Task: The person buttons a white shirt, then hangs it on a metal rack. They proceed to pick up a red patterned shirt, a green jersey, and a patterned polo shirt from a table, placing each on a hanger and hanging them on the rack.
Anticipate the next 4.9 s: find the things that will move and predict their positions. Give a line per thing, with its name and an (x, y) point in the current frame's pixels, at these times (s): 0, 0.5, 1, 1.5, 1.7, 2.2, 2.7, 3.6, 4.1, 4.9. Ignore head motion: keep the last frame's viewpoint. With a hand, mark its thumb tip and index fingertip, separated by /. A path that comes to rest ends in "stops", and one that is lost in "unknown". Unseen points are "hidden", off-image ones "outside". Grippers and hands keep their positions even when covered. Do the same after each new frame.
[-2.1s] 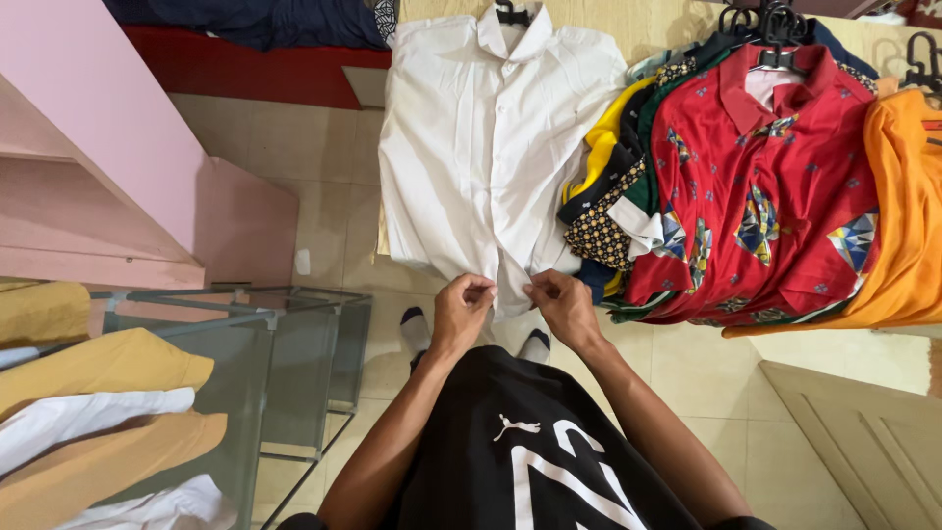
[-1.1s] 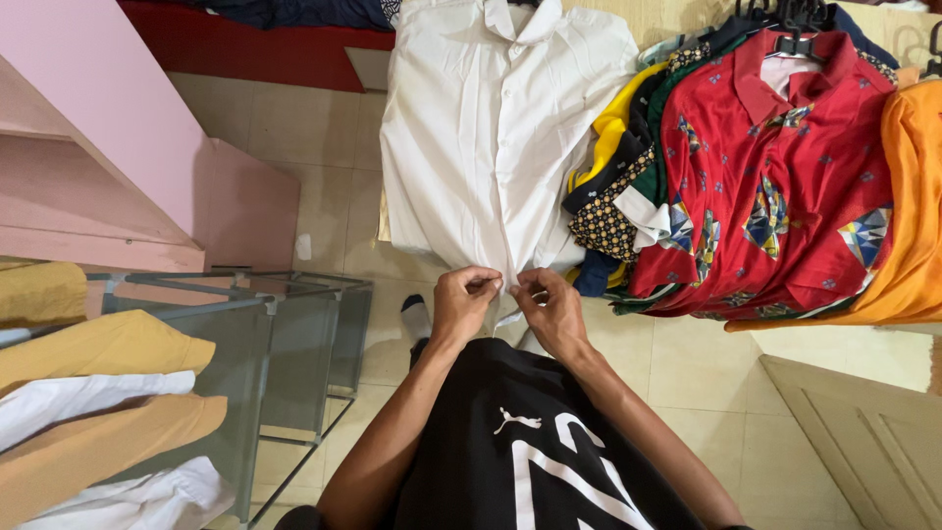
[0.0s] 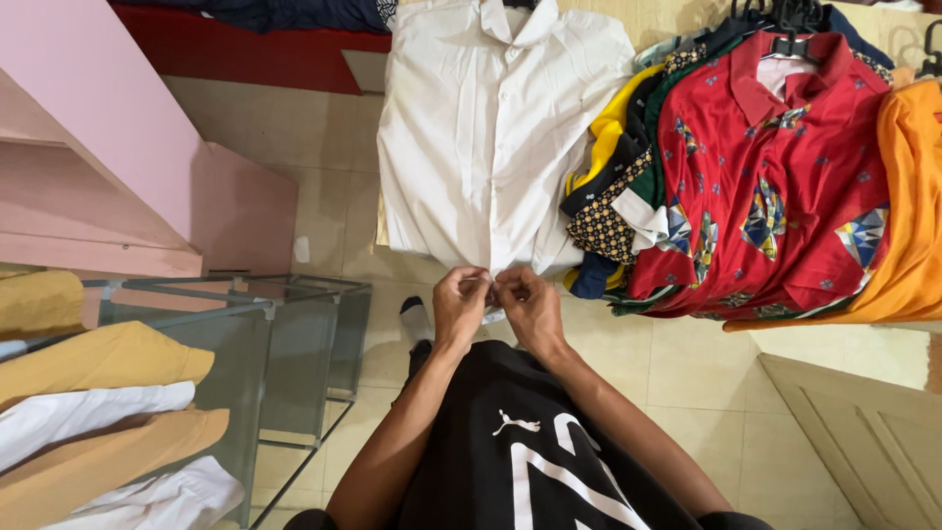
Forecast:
white button-up shirt on a black hanger: (495, 143) (496, 143) (507, 147) (513, 146) (513, 146) (508, 138) (508, 139) (487, 112) outside outside
left hand: (489, 274)/(488, 271) (491, 274)/(489, 267) (483, 272)/(481, 248) (488, 106)/(508, 83) (521, 30)/(538, 10) (506, 23)/outside (500, 11)/outside outside outside outside
right hand: (498, 287)/(497, 283) (497, 284)/(498, 281) (504, 276)/(504, 270) (581, 110)/(565, 93) (582, 43)/(554, 17) (546, 21)/(557, 2) (587, 31)/(606, 6) (596, 20)/(614, 32) outside (937, 116)/(918, 106)

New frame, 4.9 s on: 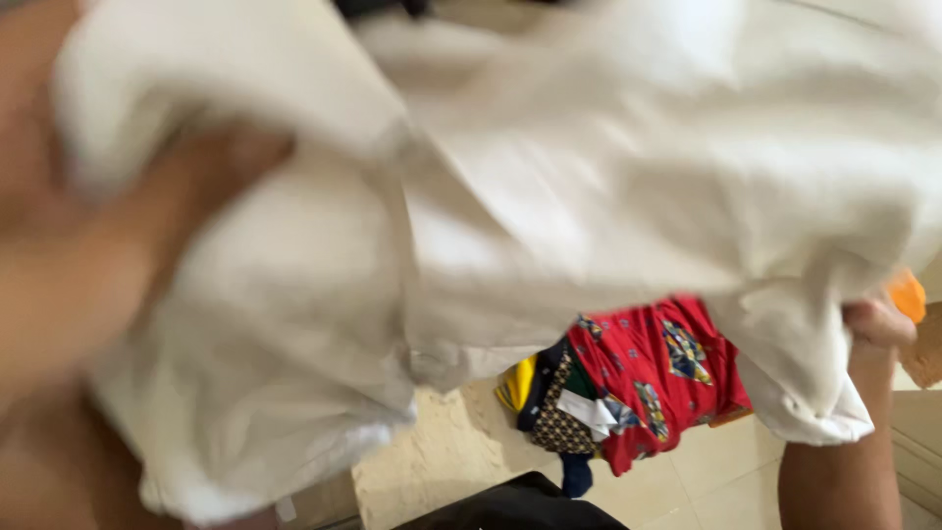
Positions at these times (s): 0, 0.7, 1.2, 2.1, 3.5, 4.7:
white button-up shirt on a black hanger: (442, 258) (465, 316) stops
left hand: (347, 207)/(342, 158) (419, 230)/(403, 214) (612, 302)/(594, 251) (587, 309)/(575, 297) (614, 338)/(609, 316) (554, 278)/(547, 266)
right hand: (755, 258)/(738, 238) (616, 224)/(605, 231) (614, 220)/(611, 224) (621, 290)/(626, 276) (630, 304)/(635, 299) (632, 305)/(634, 295)

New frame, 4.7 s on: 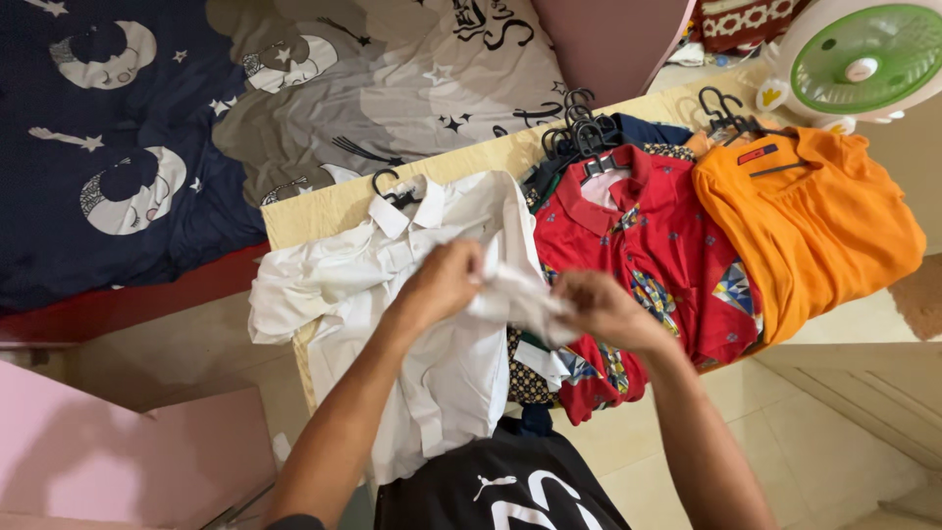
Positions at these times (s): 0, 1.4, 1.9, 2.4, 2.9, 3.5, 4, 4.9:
left hand: (483, 273)/(475, 261) (529, 244)/(514, 243) (539, 269)/(563, 253) (529, 266)/(534, 257) (530, 276)/(520, 270) (532, 271)/(520, 264) (539, 281)/(529, 274) (537, 281)/(527, 278)
right hand: (555, 302)/(558, 292) (557, 277)/(565, 267) (577, 275)/(566, 261) (588, 285)/(572, 273) (558, 292)/(560, 277) (551, 291)/(551, 290) (561, 285)/(554, 283) (554, 290)/(550, 287)

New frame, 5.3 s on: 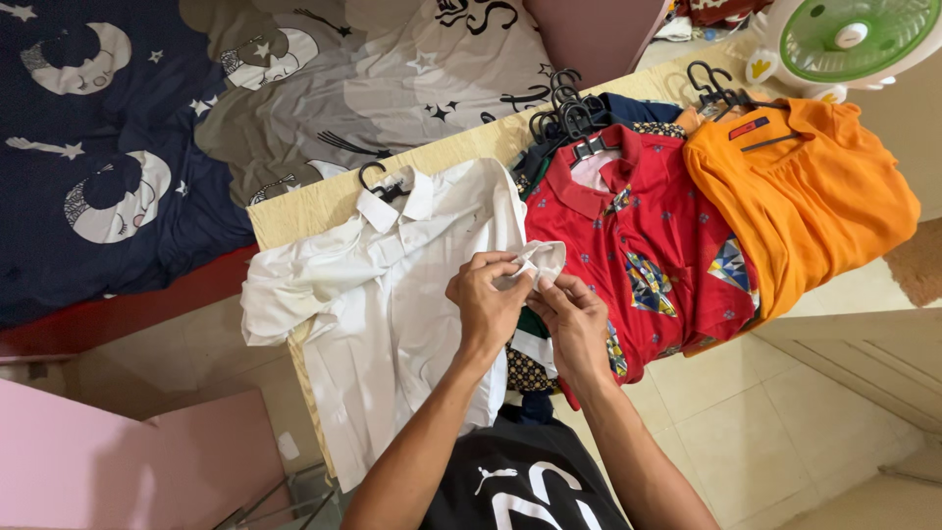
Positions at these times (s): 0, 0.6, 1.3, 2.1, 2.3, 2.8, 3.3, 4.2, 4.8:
left hand: (530, 274)/(520, 271) (530, 278)/(523, 273) (529, 283)/(529, 277) (525, 272)/(520, 275) (523, 273)/(524, 281) (528, 273)/(520, 278) (540, 286)/(520, 276) (273, 296)/(268, 310) (362, 287)/(360, 282)
right hand: (548, 281)/(541, 278) (547, 282)/(545, 277) (541, 286)/(543, 282) (535, 287)/(543, 285) (538, 291)/(544, 290) (549, 284)/(539, 288) (542, 283)/(541, 271) (642, 217)/(655, 193) (399, 305)/(394, 268)

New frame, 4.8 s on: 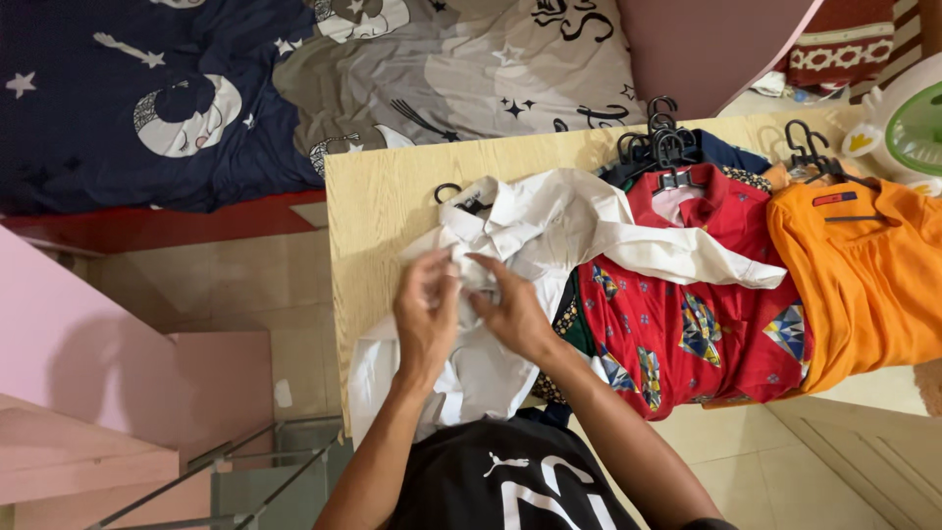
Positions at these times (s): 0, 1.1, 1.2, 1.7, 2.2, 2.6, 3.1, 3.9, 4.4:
left hand: (449, 270)/(443, 264) (464, 249)/(471, 257) (477, 256)/(481, 261) (478, 277)/(490, 273) (457, 233)/(444, 235) (492, 247)/(472, 227) (443, 243)/(436, 238) (503, 294)/(496, 272) (459, 249)/(447, 246)
right hand: (471, 295)/(474, 258) (529, 242)/(512, 237) (530, 241)/(513, 233) (520, 286)/(506, 251) (516, 246)/(526, 246) (531, 221)/(520, 220) (475, 277)/(499, 242) (529, 252)/(532, 243) (515, 286)/(521, 268)

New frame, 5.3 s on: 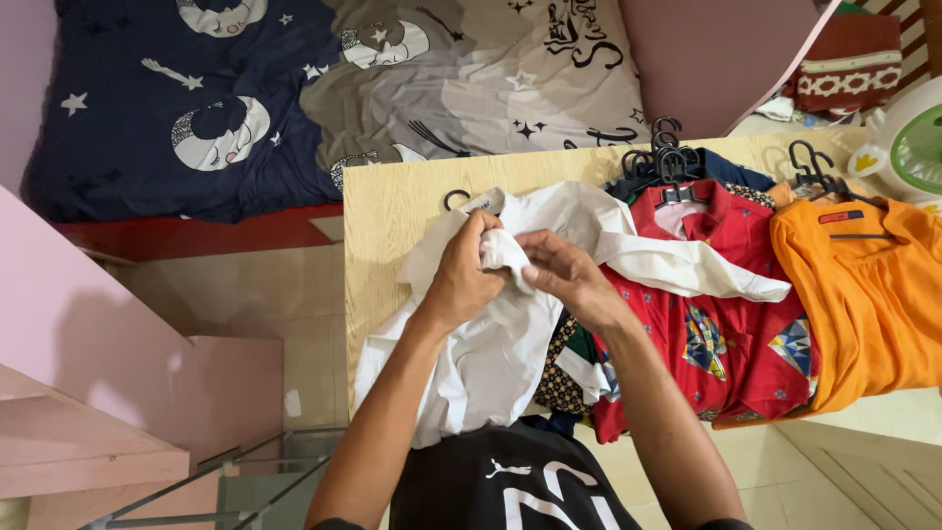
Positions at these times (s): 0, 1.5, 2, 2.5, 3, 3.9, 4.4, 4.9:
left hand: (518, 272)/(500, 235) (509, 230)/(502, 222) (506, 245)/(502, 237) (515, 252)/(508, 247) (522, 258)/(521, 253) (526, 260)/(521, 251) (531, 262)/(516, 252) (520, 258)/(497, 251)
right hand: (525, 274)/(513, 250) (531, 289)/(531, 277) (547, 252)/(563, 253) (529, 261)/(534, 260) (533, 256)/(547, 260) (536, 262)/(535, 256) (535, 252)/(543, 251) (540, 258)/(554, 251)

